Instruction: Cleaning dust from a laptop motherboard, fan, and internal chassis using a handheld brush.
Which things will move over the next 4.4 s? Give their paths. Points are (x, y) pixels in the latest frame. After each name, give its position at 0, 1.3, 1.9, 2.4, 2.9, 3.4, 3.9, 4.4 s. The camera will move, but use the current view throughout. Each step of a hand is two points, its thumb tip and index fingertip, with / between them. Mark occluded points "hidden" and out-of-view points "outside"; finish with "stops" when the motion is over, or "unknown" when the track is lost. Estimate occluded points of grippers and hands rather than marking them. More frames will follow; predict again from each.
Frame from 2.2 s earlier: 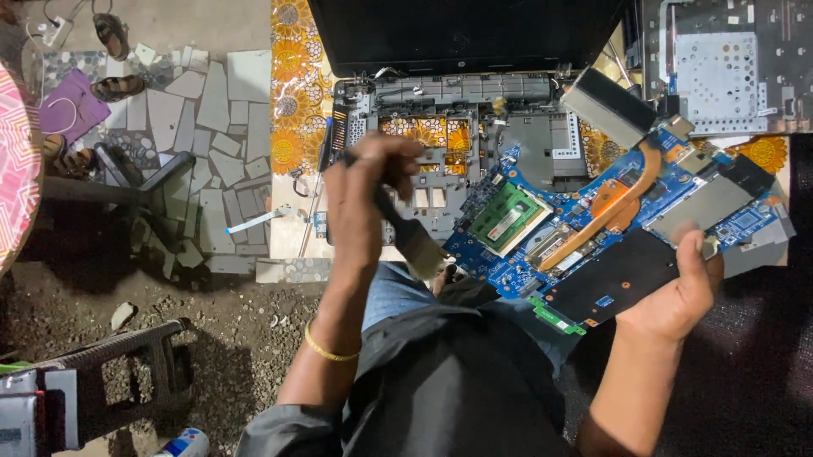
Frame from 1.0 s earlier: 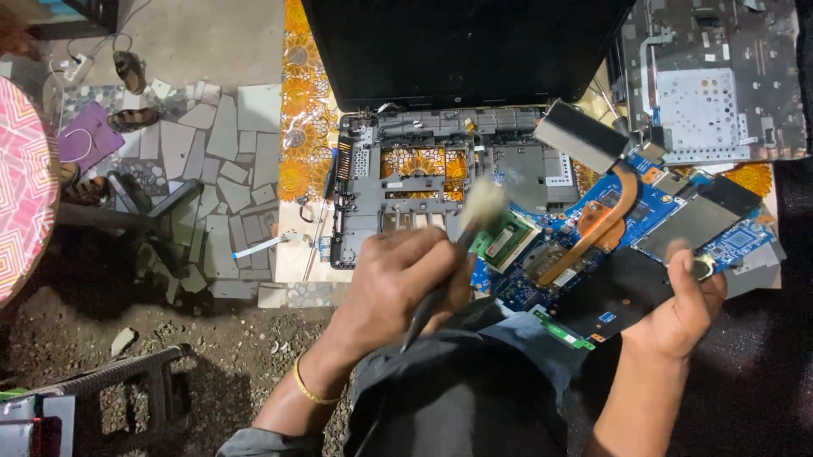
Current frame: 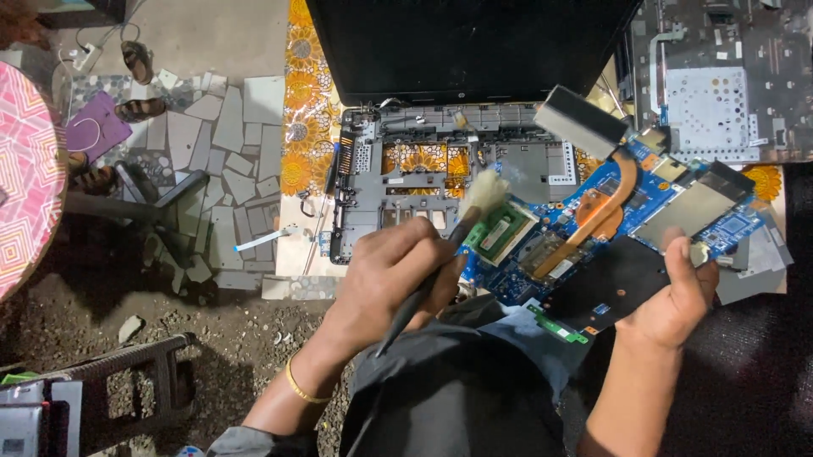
blue laptop motherboard with copper heat pipe: (600, 232) (614, 232) (635, 218) (638, 225) (647, 229) stops
black-handled paintbrush: (448, 254) (422, 296) (458, 310) (470, 329) (477, 337) (476, 338) (473, 338) (464, 328)
green RAM stick: (499, 231) (519, 227) (545, 199) (569, 213) (573, 228) (571, 231) (567, 234) (560, 234)
left hand: (452, 257)/(439, 266) (441, 283)/(424, 304) (454, 297)/(448, 309) (474, 346)/(471, 337) (479, 344)/(476, 343) (479, 345)/(478, 343) (478, 341)/(475, 341) (465, 328)/(465, 331)
right hand: (679, 244)/(680, 239) (695, 241)/(694, 228) (717, 238)/(699, 230) (722, 236)/(705, 182) (728, 237)/(714, 170) (731, 242)/(719, 172) (737, 248)/(720, 185) (735, 248)/(721, 191)

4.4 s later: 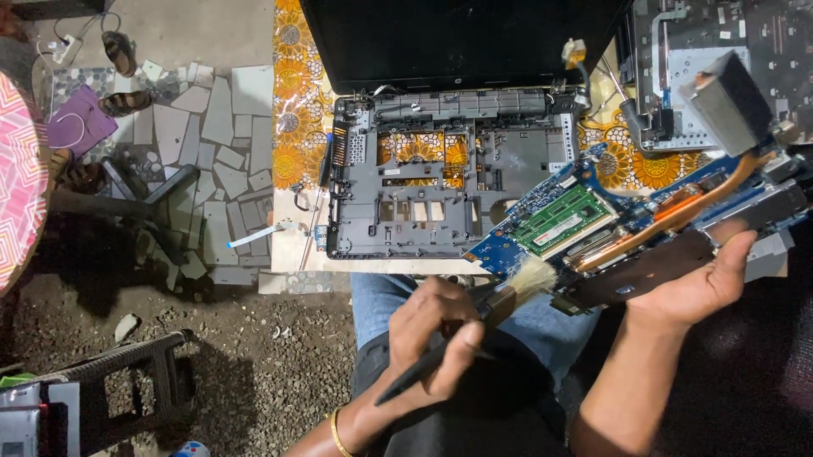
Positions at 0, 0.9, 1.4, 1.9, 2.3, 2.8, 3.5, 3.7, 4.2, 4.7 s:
blue laptop motherboard with copper heat pipe: (653, 223) (588, 244) (583, 243) (584, 243) (582, 239) (587, 230) (586, 230) (581, 228) (580, 228) (597, 233)
black-handled paintbrush: (470, 325) (437, 242) (439, 251) (443, 247) (448, 249) (438, 251) (446, 254) (442, 250) (448, 258) (435, 252)
green RAM stick: (564, 223) (497, 258) (491, 251) (493, 250) (492, 240) (495, 226) (495, 226) (489, 221) (493, 228) (506, 236)
left hand: (471, 325)/(471, 327) (489, 251)/(458, 257) (472, 240)/(455, 253) (478, 244)/(456, 250) (486, 254)/(459, 248) (496, 242)/(448, 212) (490, 238)/(467, 228) (483, 234)/(461, 224) (484, 242)/(462, 230) (480, 236)/(452, 218)
right hand: (746, 236)/(730, 177) (679, 243)/(664, 237) (671, 239)/(662, 223) (667, 236)/(655, 231) (670, 238)/(656, 231) (673, 237)/(666, 226) (669, 249)/(662, 242) (666, 249)/(659, 243) (658, 247)/(658, 244) (683, 247)/(670, 241)

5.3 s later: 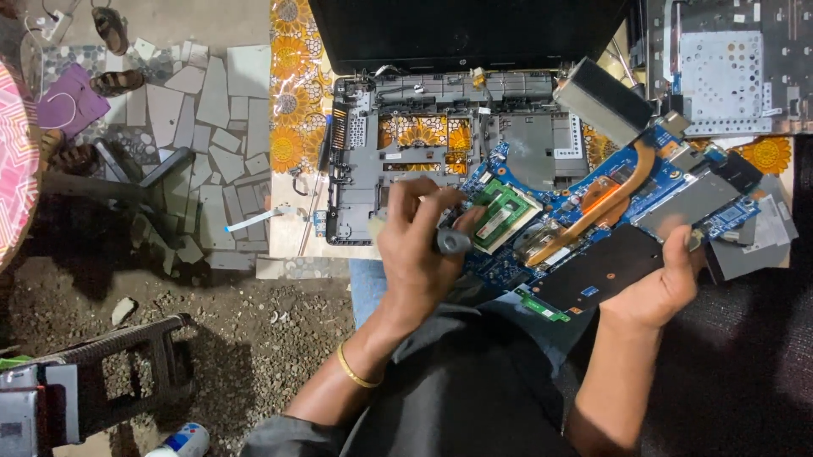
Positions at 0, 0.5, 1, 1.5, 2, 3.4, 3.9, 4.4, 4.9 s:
blue laptop motherboard with copper heat pipe: (592, 218) (597, 218) (593, 215) (585, 212) (590, 214) (576, 210) (596, 214) (597, 213) (637, 211)
black-handled paintbrush: (438, 237) (455, 247) (456, 238) (456, 231) (458, 230) (463, 212) (435, 197) (380, 197) (353, 185)
green RAM stick: (503, 213) (505, 207) (501, 201) (494, 193) (498, 194) (480, 192) (477, 187) (422, 188) (402, 168)
green RAM stick: hidden hidden hidden hidden hidden hidden hidden (491, 202) (549, 184)
left hand: (479, 207)/(457, 191) (487, 216)/(477, 197) (493, 217)/(477, 201) (465, 214)/(468, 192) (499, 217)/(477, 192) (491, 211)/(479, 172) (467, 196)/(446, 176) (415, 162)/(413, 155) (376, 153)/(378, 154)
right hand: (683, 231)/(673, 224) (680, 235)/(667, 233) (671, 235)/(676, 228) (664, 233)/(659, 229) (670, 236)/(679, 229) (644, 227)/(644, 217) (665, 232)/(666, 228) (677, 223)/(669, 200) (733, 231)/(710, 230)

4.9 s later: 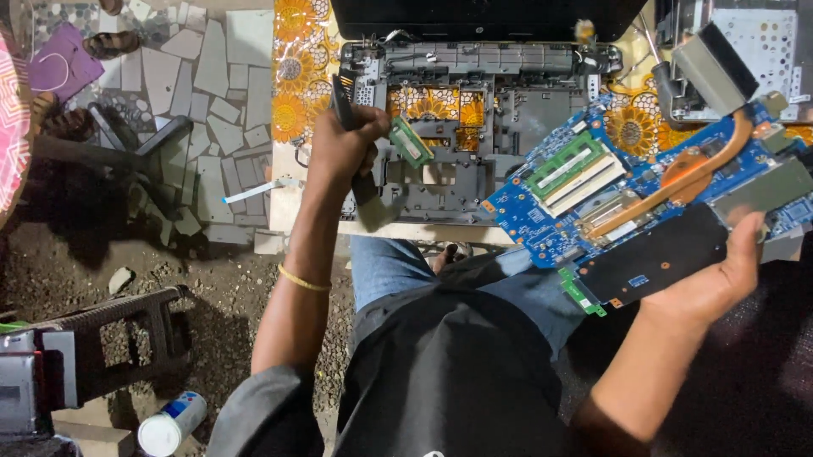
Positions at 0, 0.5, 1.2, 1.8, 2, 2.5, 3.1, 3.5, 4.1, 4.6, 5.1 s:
blue laptop motherboard with copper heat pipe: (654, 197) (649, 193) (608, 188) (599, 192) (596, 193) (599, 198) (600, 200) (582, 194) (601, 187) (653, 201) (636, 200)
black-handled paintbrush: (358, 159) (391, 145) (465, 175) (454, 165) (451, 160) (453, 177) (465, 179) (465, 194) (322, 167) (381, 182) (381, 147)
green RAM stick: (410, 142) (429, 183) hidden hidden hidden hidden hidden hidden (435, 186) stops
green RAM stick: (563, 165) (559, 165) (510, 160) (502, 166) (499, 167) (503, 174) (507, 173) (478, 170) (425, 171) (443, 181) (418, 149)
left hand: (383, 125)/(386, 126) (412, 164)/(413, 163) (506, 179)/(482, 156) (494, 175)/(471, 172) (489, 173)/(473, 170) (487, 176)/(474, 160) (502, 183)/(477, 164) (465, 192)/(474, 180) (363, 139)/(355, 141) (431, 175)/(440, 171) (406, 164)/(421, 156)
right hand: (755, 220)/(730, 218) (738, 215)/(718, 215) (686, 207)/(678, 193) (672, 212)/(668, 200) (669, 213)/(666, 199) (673, 217)/(683, 189) (674, 222)/(678, 202) (649, 209)/(658, 189) (675, 199)/(663, 190) (735, 228)/(715, 200) (716, 218)/(694, 214)

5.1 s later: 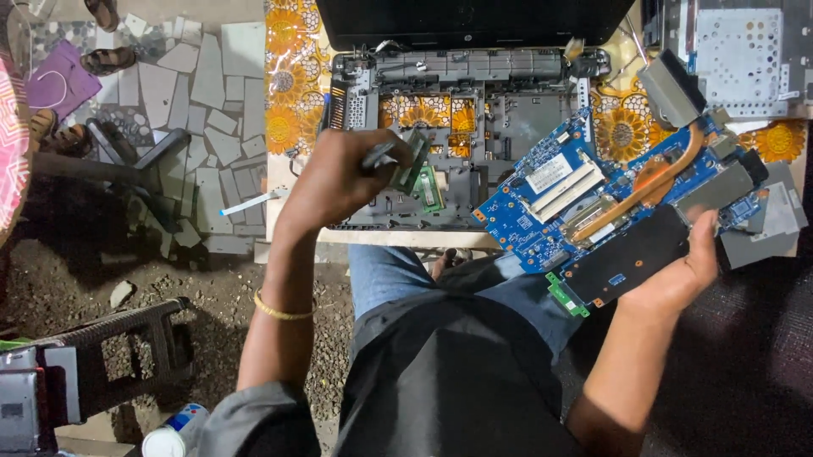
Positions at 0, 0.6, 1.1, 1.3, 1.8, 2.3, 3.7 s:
blue laptop motherboard with copper heat pipe: (630, 203) (586, 183) (574, 171) (574, 176) (573, 191) (563, 199) (591, 174)
black-handled paintbrush: (373, 159) (351, 203) (360, 233) (362, 237) (366, 226) (406, 212) (361, 252)
green RAM stick: (410, 160) (416, 163) (427, 195) (418, 193) (425, 188) (455, 187) (378, 201)
left hand: (399, 174)/(413, 167) (412, 188)/(386, 164) (402, 205)/(408, 174) (402, 210)/(401, 177) (405, 205)/(411, 181) (433, 192)/(434, 186) (388, 215)/(379, 197)
right hand: (710, 220)/(688, 216) (660, 189)/(646, 190) (647, 174)/(631, 176) (648, 179)/(634, 180) (652, 196)/(635, 196) (640, 208)/(626, 209) (665, 187)/(643, 178)

